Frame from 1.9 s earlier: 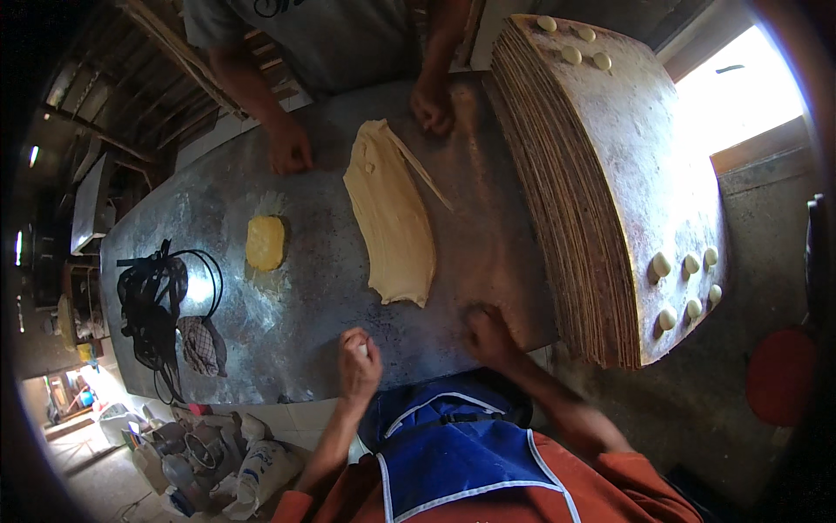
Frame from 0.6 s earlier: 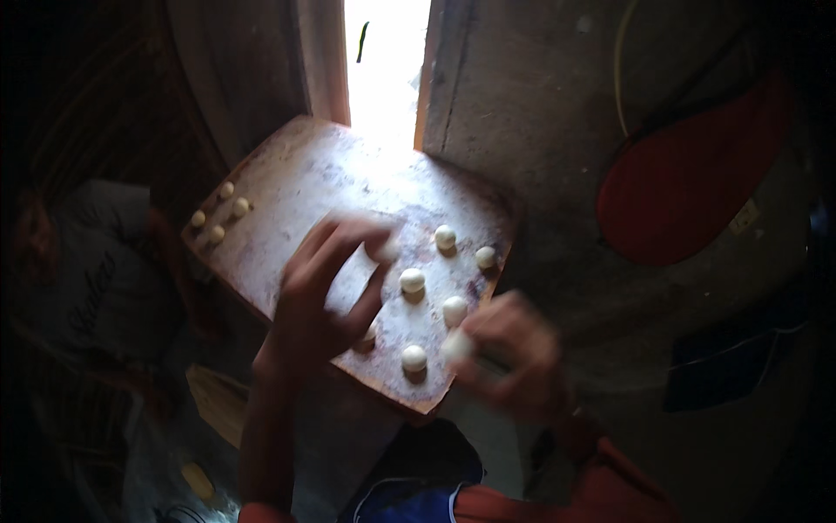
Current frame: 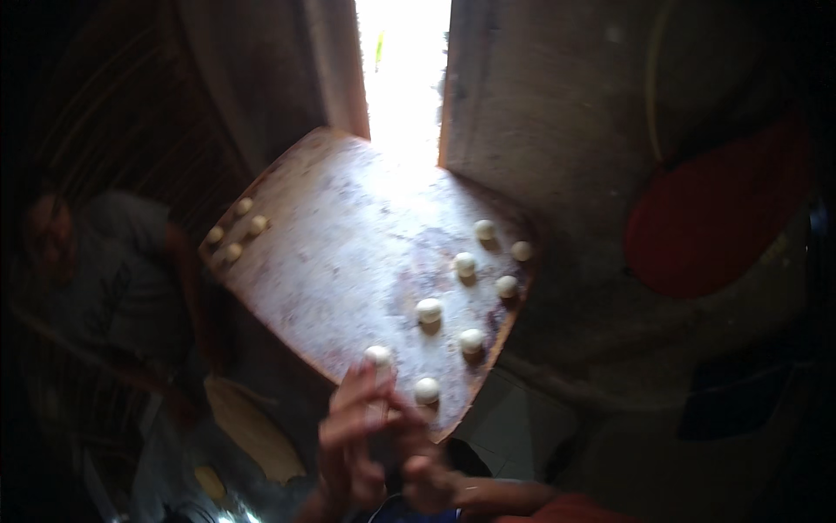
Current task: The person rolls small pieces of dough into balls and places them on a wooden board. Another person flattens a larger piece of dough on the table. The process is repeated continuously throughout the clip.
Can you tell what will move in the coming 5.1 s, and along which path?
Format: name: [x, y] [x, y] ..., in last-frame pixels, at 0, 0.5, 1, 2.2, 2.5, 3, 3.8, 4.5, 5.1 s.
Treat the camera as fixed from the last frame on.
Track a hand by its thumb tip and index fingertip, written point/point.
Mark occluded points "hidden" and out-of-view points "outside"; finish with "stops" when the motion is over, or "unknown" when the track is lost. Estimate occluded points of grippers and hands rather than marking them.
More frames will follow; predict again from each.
small dough ball: hidden hidden hidden outside outside [306, 511] [301, 518] outside [496, 183]
left hand: [397, 447]/[364, 388] [287, 513]/[296, 510] [318, 489]/[342, 490] outside/[297, 522] [295, 481]/[278, 486] [300, 503]/[292, 508] [282, 503]/[273, 504] outside/[297, 521] [503, 192]/[503, 145]
right hand: [407, 475]/[378, 408] [311, 462]/[296, 447] [310, 475]/[317, 487] [353, 487]/[343, 476] [331, 466]/[328, 449] [357, 471]/[356, 459] [349, 440]/[348, 427] [365, 444]/[362, 439] [552, 224]/[588, 183]

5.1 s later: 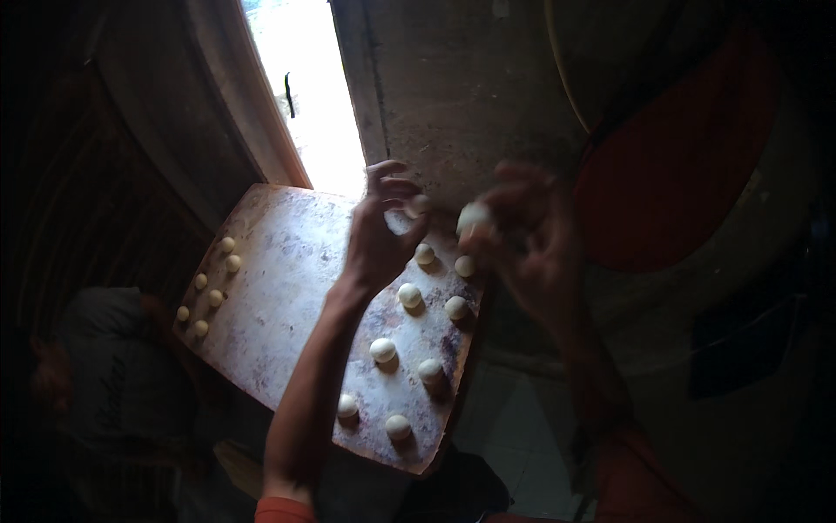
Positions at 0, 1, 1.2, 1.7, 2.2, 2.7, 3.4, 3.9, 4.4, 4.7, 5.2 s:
long slab of dough: [239, 467] [239, 467] [263, 493] [265, 497] [254, 501] [256, 497] [264, 489] stops
small dough ball: [415, 207] [438, 237] stops
small dough ball: [474, 220] [470, 247] stops
small dough ball: hidden hidden hidden hidden [349, 521] outside outside outside outside outside outside
left hand: [422, 214]/[408, 168] outside outside/[345, 522] outside [339, 512]/[345, 504] outside outside outside outside outside outside
right hand: [461, 239]/[491, 183] [331, 508]/[306, 494] [334, 512]/[314, 500] [331, 511]/[345, 520] outside outside [380, 495]/[374, 484] [342, 477]/[344, 468] [372, 495]/[373, 489] [363, 496]/[361, 485] [378, 477]/[376, 467]

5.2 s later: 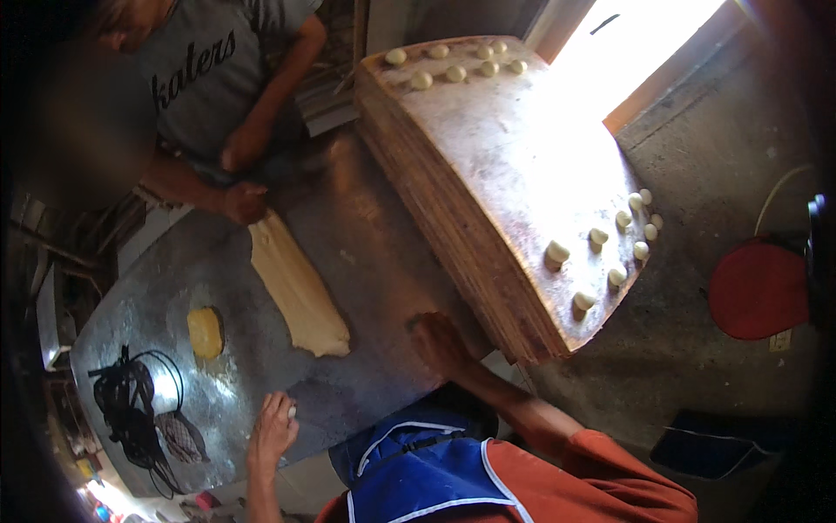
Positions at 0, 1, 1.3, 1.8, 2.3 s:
small dough ball: [291, 412] [500, 164] stops
small dough piece: hidden hidden hidden [342, 362] [384, 444]
left hand: [292, 423]/[294, 406] [299, 362]/[274, 337] [339, 353]/[309, 332] [352, 406]/[347, 395] [344, 350]/[349, 357]
right hand: [417, 343]/[421, 332] [588, 299]/[657, 242] [388, 377]/[385, 352] [333, 351]/[330, 369] [370, 448]/[370, 442]

